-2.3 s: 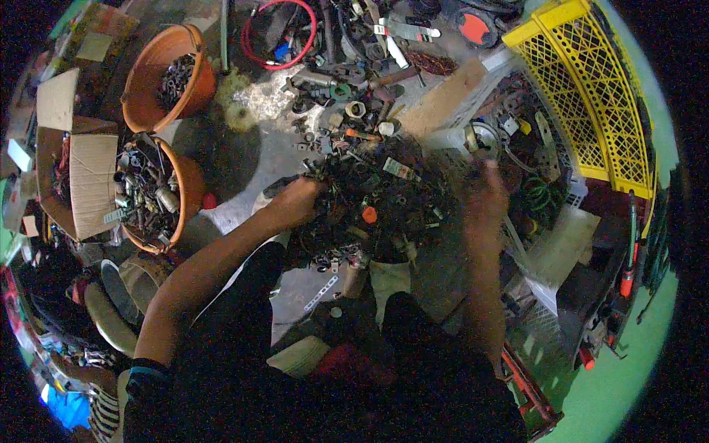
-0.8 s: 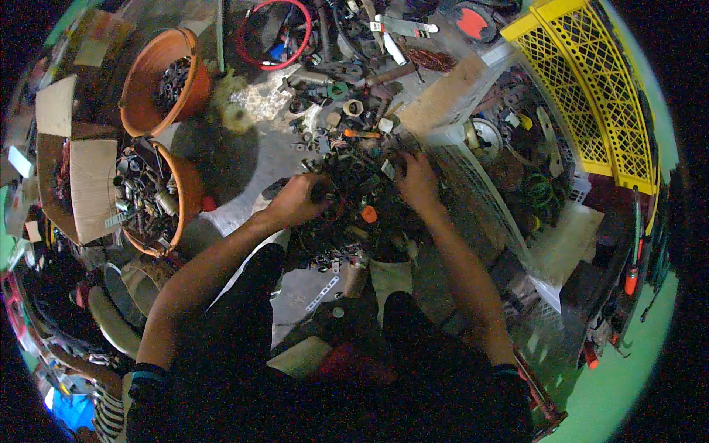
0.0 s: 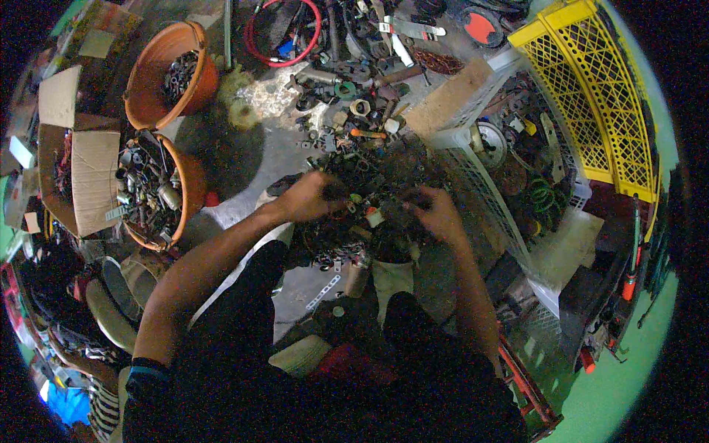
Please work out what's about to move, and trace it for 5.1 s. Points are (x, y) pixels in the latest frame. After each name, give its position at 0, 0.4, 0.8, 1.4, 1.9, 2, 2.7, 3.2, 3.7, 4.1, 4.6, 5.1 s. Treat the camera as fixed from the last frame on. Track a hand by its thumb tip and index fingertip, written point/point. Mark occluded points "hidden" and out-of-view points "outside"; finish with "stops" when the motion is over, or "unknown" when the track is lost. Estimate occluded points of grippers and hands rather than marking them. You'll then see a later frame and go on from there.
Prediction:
left hand: (342, 202)/(345, 190) (325, 162)/(334, 139) (320, 167)/(322, 149) (333, 160)/(334, 156) (403, 174)/(404, 150) (352, 172)/(349, 159) (364, 201)/(365, 191) (314, 174)/(311, 157) (323, 184)/(323, 156) (341, 195)/(349, 164) (344, 184)/(346, 153) (341, 191)/(352, 164)
right hand: (410, 203)/(412, 191) (377, 174)/(369, 147) (390, 175)/(386, 152) (384, 197)/(386, 186) (380, 206)/(384, 195) (379, 208)/(383, 197) (382, 207)/(385, 199) (439, 180)/(444, 173) (415, 190)/(421, 180) (412, 191)/(413, 185) (379, 181)/(379, 155) (375, 183)/(372, 155)

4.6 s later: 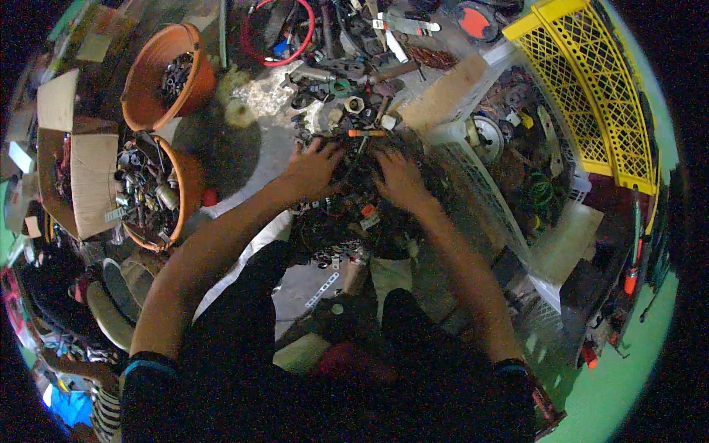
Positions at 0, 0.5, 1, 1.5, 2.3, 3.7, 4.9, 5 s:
small orange plastic cap: (369, 210) (369, 210) (369, 210) (369, 210) (369, 210) (378, 203) (408, 159) (408, 159)
orange-handled tool: (364, 133) (364, 133) (364, 133) (363, 141) (347, 138) stops
left hand: (341, 182)/(342, 150) (338, 189)/(348, 161) (329, 180)/(331, 156) (329, 185)/(331, 159) (344, 163)/(341, 155) (324, 206)/(323, 165) (332, 206)/(334, 166) (331, 206)/(333, 165)
right hand: (376, 177)/(376, 151) (372, 180)/(368, 151) (388, 179)/(394, 162) (382, 175)/(392, 154) (382, 199)/(385, 189) (386, 213)/(388, 202) (358, 282)/(346, 276) (358, 277)/(348, 273)

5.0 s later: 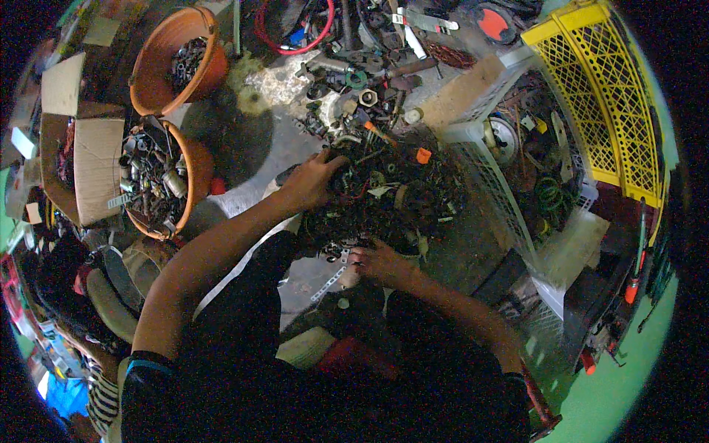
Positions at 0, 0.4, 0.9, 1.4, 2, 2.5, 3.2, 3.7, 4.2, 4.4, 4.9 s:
brown cardboard scrap: (353, 274) (363, 230) (388, 202) (381, 152) stops
perforated metal strip: (329, 284) (329, 284) (329, 284) (329, 284) (335, 257) hidden hidden hidden hidden hidden hidden
right hand: (366, 272)/(356, 267) (373, 231)/(374, 224) (402, 194)/(404, 185) (354, 280)/(339, 279) (360, 257)/(357, 249) (364, 283)/(348, 280) (361, 298)/(355, 295) (359, 299)/(356, 299) (358, 295)/(347, 294) (359, 294)/(349, 291) (367, 285)/(364, 280)

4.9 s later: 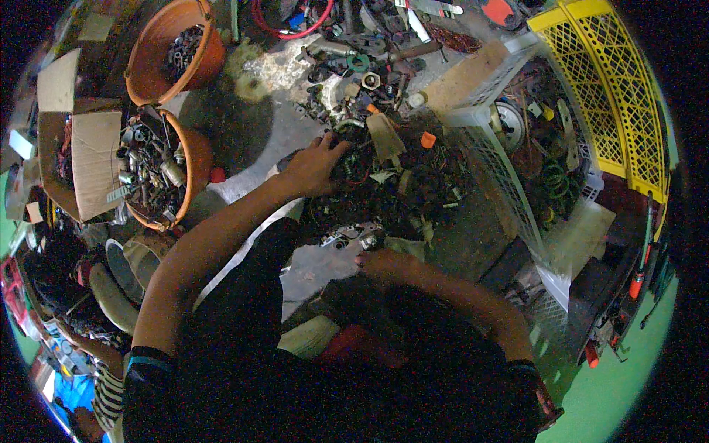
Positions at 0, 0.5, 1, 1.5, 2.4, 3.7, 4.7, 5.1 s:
handful of small metal nuts: hidden hidden hidden (338, 144) (351, 167) (347, 176) (341, 166) (345, 160)
left hand: (339, 185)/(347, 143) (341, 185)/(347, 143) (338, 182)/(340, 152) (352, 157)/(348, 142) (355, 172)/(365, 153) (345, 148)/(362, 160) (346, 174)/(353, 157) (353, 166)/(355, 155)
right hand: (371, 273)/(367, 267) (369, 272)/(362, 266) (405, 172)/(412, 163) (425, 172)/(433, 155) (388, 168)/(391, 159) (393, 171)/(385, 151) (391, 187)/(388, 178) (391, 186)/(390, 175)

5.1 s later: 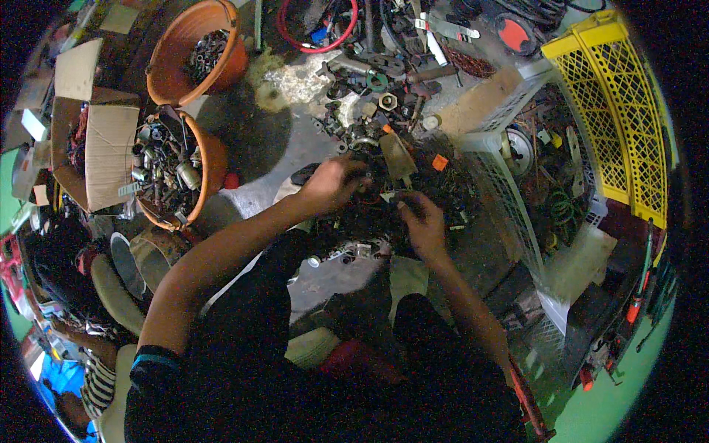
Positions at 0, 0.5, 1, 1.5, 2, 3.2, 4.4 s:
short red wire: hidden hidden hidden (366, 203) (366, 203) (353, 137) (380, 146)
handful of small metal nuts: (358, 177) (281, 104) hidden hidden hidden hidden hidden
left hand: (366, 184)/(368, 173) (267, 92)/(281, 95) (302, 112)/(313, 111) (353, 209)/(361, 181) (346, 213)/(353, 187) (351, 176)/(351, 158) (342, 217)/(344, 207)
right hand: (402, 206)/(401, 195) (407, 205)/(404, 193) (407, 204)/(408, 195) (394, 221)/(399, 195) (409, 210)/(411, 197) (428, 202)/(439, 175) (386, 231)/(382, 211)

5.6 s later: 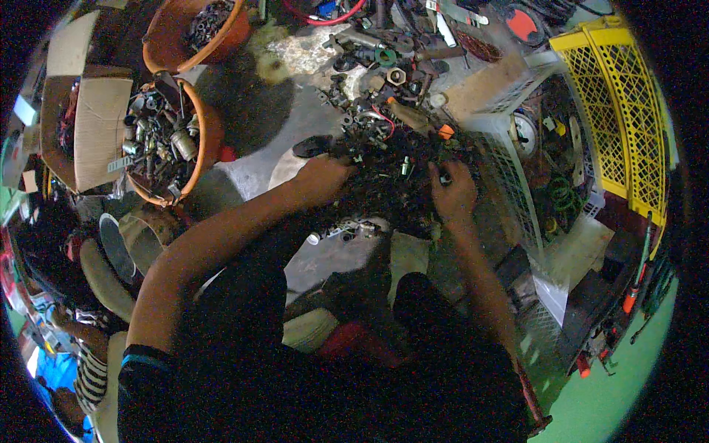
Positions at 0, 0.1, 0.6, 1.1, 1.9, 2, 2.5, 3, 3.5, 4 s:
handful of metal nuts and washers: hidden hidden (307, 159) (331, 175) (361, 169) (355, 171) (311, 152) (331, 158) (298, 135) (316, 146)
left hand: (342, 188)/(349, 176) (341, 184)/(348, 171) (315, 167)/(317, 157) (336, 182)/(346, 170) (366, 156)/(366, 163) (363, 151)/(370, 166) (315, 128)/(324, 140) (327, 133)/(347, 146) (302, 110)/(305, 124) (318, 123)/(328, 134)
right hand: (434, 173)/(445, 157) (437, 170)/(448, 148) (376, 188)/(370, 171) (385, 192)/(380, 171) (382, 182)/(390, 166) (377, 178)/(382, 162) (381, 192)/(376, 173) (366, 173)/(373, 158) (352, 183)/(340, 166) (368, 180)/(363, 160)

